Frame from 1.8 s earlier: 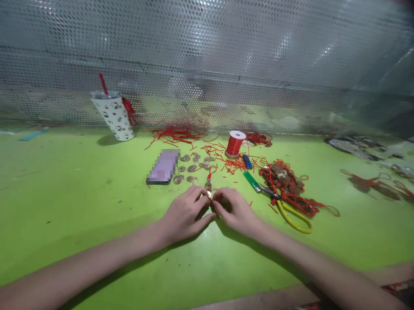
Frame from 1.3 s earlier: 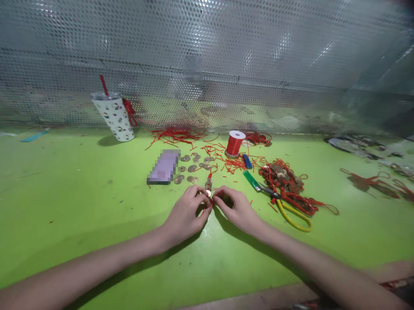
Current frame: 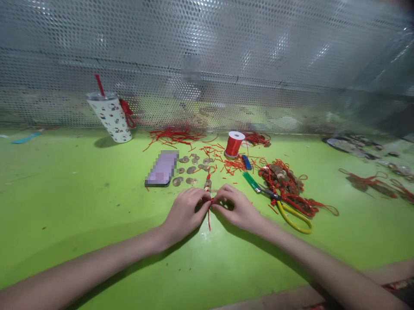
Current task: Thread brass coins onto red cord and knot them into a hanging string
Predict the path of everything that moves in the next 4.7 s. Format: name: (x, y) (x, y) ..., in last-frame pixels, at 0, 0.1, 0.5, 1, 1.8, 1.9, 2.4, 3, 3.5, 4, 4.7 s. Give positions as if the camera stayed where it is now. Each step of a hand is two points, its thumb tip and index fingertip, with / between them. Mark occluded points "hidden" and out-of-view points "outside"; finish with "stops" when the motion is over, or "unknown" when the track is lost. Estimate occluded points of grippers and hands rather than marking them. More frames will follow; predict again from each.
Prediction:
left hand: (209, 202)/(211, 203) (209, 202)/(211, 203) (211, 203)/(212, 202) (210, 204)/(212, 204) (209, 204)/(212, 203) (209, 204)/(212, 201) (213, 211)/(214, 214) (218, 218)/(218, 219) (211, 208)/(214, 207) (209, 206)/(211, 207) (207, 207)/(206, 202)
right hand: (213, 206)/(214, 208) (213, 205)/(215, 207) (214, 202)/(214, 203) (214, 202)/(213, 204) (213, 201)/(215, 203) (213, 200)/(215, 202) (214, 199)/(215, 200) (214, 197)/(215, 199) (213, 196)/(213, 197) (215, 196)/(213, 198) (213, 202)/(206, 199)

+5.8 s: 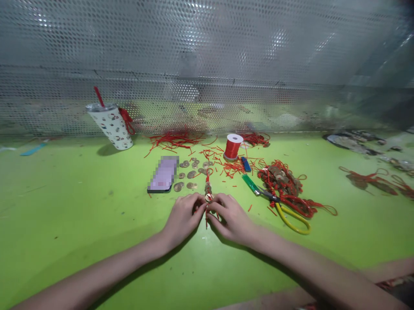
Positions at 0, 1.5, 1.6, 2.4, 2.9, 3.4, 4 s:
left hand: (206, 204)/(206, 208) (211, 205)/(210, 203) (212, 206)/(210, 203) (214, 211)/(211, 207) (214, 206)/(211, 207) stops
right hand: (209, 216)/(206, 213) (213, 209)/(210, 208) (213, 209)/(209, 208) (215, 210)/(212, 209) (215, 208)/(211, 208) (216, 208)/(214, 208) (215, 209)/(214, 210)

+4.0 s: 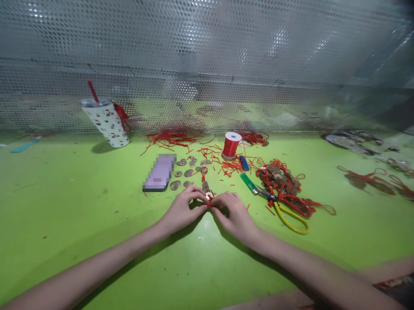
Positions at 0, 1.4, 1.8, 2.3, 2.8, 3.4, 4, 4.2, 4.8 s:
left hand: (209, 205)/(211, 205) (211, 196)/(209, 197) (209, 201)/(206, 200) (212, 195)/(206, 205) (211, 192)/(206, 203) (210, 188)/(205, 202) (215, 197)/(207, 202) (213, 194)/(208, 201) (212, 190)/(206, 197)
right hand: (212, 208)/(211, 209) (211, 220)/(207, 220) (206, 217)/(209, 219) (212, 201)/(213, 203) (210, 201)/(212, 203) (211, 199)/(214, 202) (212, 198)/(213, 200) (212, 202)/(218, 201) (218, 200)/(218, 205)

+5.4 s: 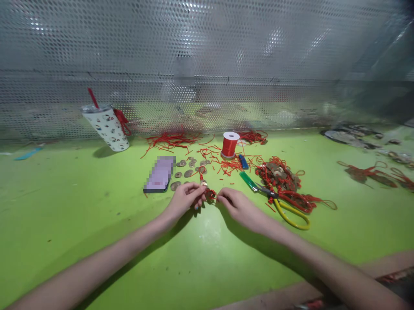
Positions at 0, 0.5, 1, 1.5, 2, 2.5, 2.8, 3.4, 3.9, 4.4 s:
right hand: (218, 197)/(218, 206) (215, 193)/(222, 205) (214, 190)/(220, 203) (215, 187)/(218, 200) (211, 194)/(214, 205) (209, 201)/(215, 213) (209, 203)/(216, 216) (209, 201)/(213, 210) (209, 200)/(216, 212) (210, 197)/(214, 206)

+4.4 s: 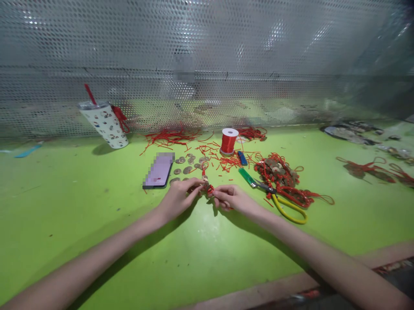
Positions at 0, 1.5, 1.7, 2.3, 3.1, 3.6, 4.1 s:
left hand: (203, 188)/(207, 187) (206, 199)/(211, 198) (206, 202)/(214, 199) (209, 197)/(212, 193) (209, 195)/(212, 195) stops

